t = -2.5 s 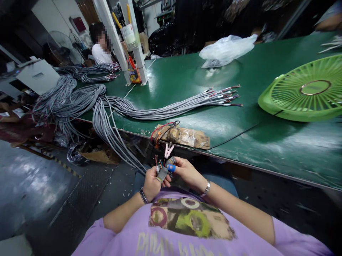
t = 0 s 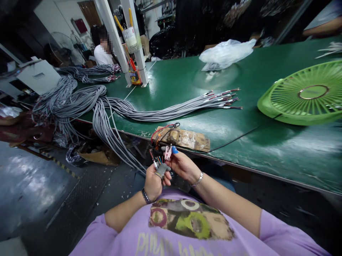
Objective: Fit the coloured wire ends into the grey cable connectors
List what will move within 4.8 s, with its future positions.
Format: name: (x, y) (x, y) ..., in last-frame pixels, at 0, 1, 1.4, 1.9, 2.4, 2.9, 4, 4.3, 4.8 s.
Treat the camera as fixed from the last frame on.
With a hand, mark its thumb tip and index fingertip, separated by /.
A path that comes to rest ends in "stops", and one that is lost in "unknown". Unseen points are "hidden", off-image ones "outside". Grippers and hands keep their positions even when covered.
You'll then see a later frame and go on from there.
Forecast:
grey cable with coloured wire ends: (159, 164) (159, 163) (159, 164) (157, 168) (168, 178) (167, 175) (163, 170) stops
left hand: (165, 163)/(167, 169) (163, 163)/(165, 169) (163, 164)/(165, 170) (161, 166)/(167, 165) (174, 177)/(173, 187) (178, 181)/(172, 179) (168, 171)/(169, 179) stops
right hand: (171, 147)/(167, 151) (171, 148)/(167, 150) (173, 147)/(168, 151) (176, 153)/(172, 157) (169, 171)/(170, 172) (169, 172)/(171, 172) (165, 168)/(166, 169) stops

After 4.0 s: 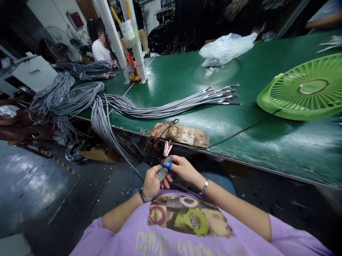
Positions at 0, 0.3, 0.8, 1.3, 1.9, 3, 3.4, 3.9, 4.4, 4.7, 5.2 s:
right hand: (164, 164)/(165, 165) (166, 163)/(167, 166) (164, 163)/(166, 165) (163, 163)/(165, 165) (163, 163)/(167, 166) (171, 144)/(168, 153) (171, 142)/(165, 147) (172, 144)/(166, 150) (172, 142)/(164, 148) (172, 141)/(166, 148) (171, 146)/(166, 150)

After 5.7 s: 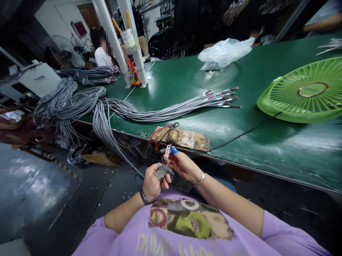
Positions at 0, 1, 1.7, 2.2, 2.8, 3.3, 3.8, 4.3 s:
grey cable with coloured wire ends: (165, 165) (165, 168) (164, 172) (164, 170) (163, 169) (164, 169) (164, 164) (165, 165)
left hand: (166, 167)/(168, 171) (166, 169)/(168, 175) (170, 175)/(169, 183) (169, 173)/(169, 182) (166, 170)/(167, 177) (166, 171)/(167, 178) (166, 165)/(167, 173) (167, 166)/(168, 174)
right hand: (170, 148)/(164, 153) (174, 151)/(167, 158) (164, 170)/(168, 172) (164, 168)/(168, 171) (167, 168)/(165, 167) (172, 157)/(169, 163) (171, 147)/(167, 155) (171, 147)/(166, 152)

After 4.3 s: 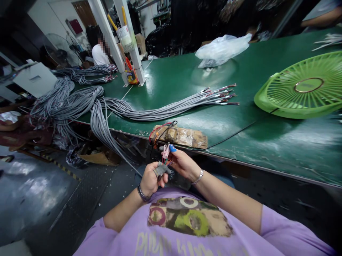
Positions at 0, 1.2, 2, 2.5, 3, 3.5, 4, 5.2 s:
grey cable with coloured wire ends: (164, 164) (167, 172) (161, 168) (161, 167) (161, 168) (158, 166) (163, 170) (162, 162)
left hand: (166, 165)/(167, 172) (171, 175)/(169, 183) (164, 168)/(166, 176) (164, 167)/(165, 176) (163, 168)/(165, 175) (160, 167)/(162, 173) (167, 172)/(167, 180) (164, 163)/(165, 170)
right hand: (170, 145)/(165, 150) (165, 166)/(168, 169) (165, 166)/(166, 168) (164, 163)/(167, 167) (164, 164)/(167, 167) (166, 175)/(171, 178) (167, 165)/(168, 166) (169, 143)/(163, 149)

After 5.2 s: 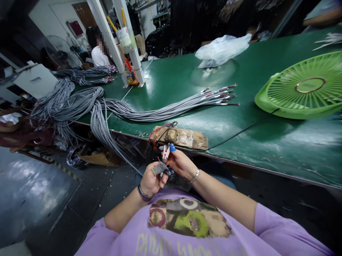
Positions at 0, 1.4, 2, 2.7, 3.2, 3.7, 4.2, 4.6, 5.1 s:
grey cable with coloured wire ends: (162, 164) (162, 164) (160, 163) (159, 164) (164, 173) (159, 165) (161, 163) (157, 165) (161, 168)
left hand: (164, 164)/(165, 171) (164, 165)/(166, 172) (162, 165)/(166, 169) (163, 165)/(167, 170) (169, 174)/(170, 182) (163, 167)/(166, 173) (166, 164)/(168, 169) (161, 167)/(164, 173) (166, 172)/(168, 177)
right hand: (169, 144)/(163, 150) (172, 144)/(164, 150) (170, 146)/(164, 151) (170, 146)/(165, 150) (166, 169)/(169, 170) (170, 147)/(166, 154) (169, 146)/(165, 151) (173, 164)/(167, 165) (164, 166)/(166, 169)

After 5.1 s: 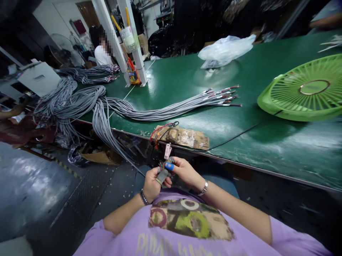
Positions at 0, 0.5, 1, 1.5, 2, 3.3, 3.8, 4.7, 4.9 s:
left hand: (167, 171)/(169, 176) (166, 169)/(168, 176) (162, 167)/(166, 171) (165, 165)/(168, 168) (163, 168)/(166, 172) (167, 170)/(169, 176) (170, 171)/(169, 178) (167, 164)/(169, 169) (168, 163)/(170, 169)
right hand: (165, 165)/(167, 168) (165, 167)/(168, 169) (174, 148)/(167, 156) (170, 145)/(166, 150) (172, 155)/(166, 162) (164, 166)/(166, 168) (163, 166)/(166, 168) (171, 146)/(165, 153) (171, 146)/(166, 153)

